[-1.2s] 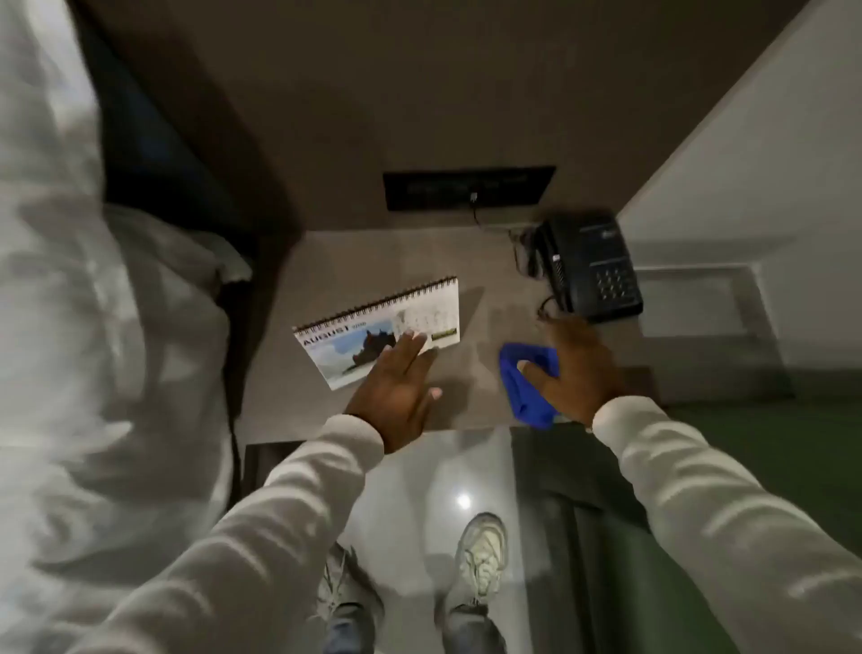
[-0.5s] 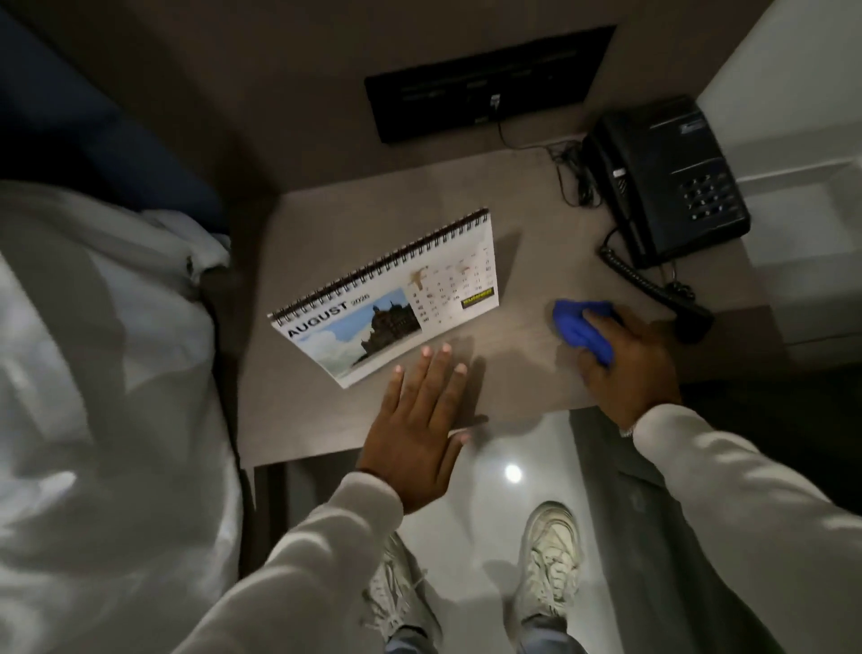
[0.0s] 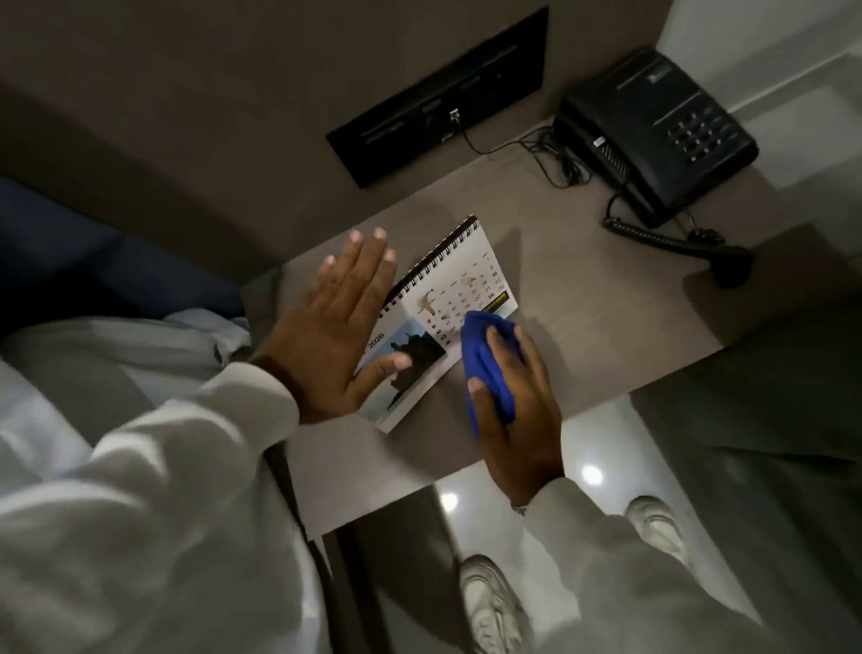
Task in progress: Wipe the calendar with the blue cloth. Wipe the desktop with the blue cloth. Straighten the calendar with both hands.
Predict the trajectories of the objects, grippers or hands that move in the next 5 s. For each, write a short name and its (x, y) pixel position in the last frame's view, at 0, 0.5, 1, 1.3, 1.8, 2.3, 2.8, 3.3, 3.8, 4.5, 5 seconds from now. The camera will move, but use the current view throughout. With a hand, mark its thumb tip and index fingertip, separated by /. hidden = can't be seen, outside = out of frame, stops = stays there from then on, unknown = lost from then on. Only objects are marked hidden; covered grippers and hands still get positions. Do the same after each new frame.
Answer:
blue cloth: (488, 361) (433, 326) (441, 314) (426, 295) (453, 284) (462, 281) (465, 275) (409, 379) (603, 277) (615, 313) (615, 313)
spiral-bound desk calendar: (428, 321) (428, 318) (414, 307) (411, 303) (413, 304) (416, 306) (416, 306) (417, 296) (402, 313) (384, 319) (352, 250)
left hand: (411, 351)/(387, 255) (413, 372)/(406, 260) (399, 353)/(391, 245) (397, 353)/(393, 247) (400, 358)/(397, 249) (403, 361)/(400, 250) (401, 359)/(401, 257) (401, 352)/(398, 258) (312, 319)/(277, 281) (231, 332)/(305, 347) (247, 253)/(274, 272)
right hand: (477, 376)/(493, 326) (409, 345)/(437, 304) (412, 329)/(438, 291) (400, 316)/(431, 276) (432, 299)/(462, 264) (441, 293)/(474, 261) (443, 289)/(480, 257) (404, 358)/(411, 331) (601, 315)/(601, 271) (458, 202)/(465, 215) (422, 149)/(449, 123)

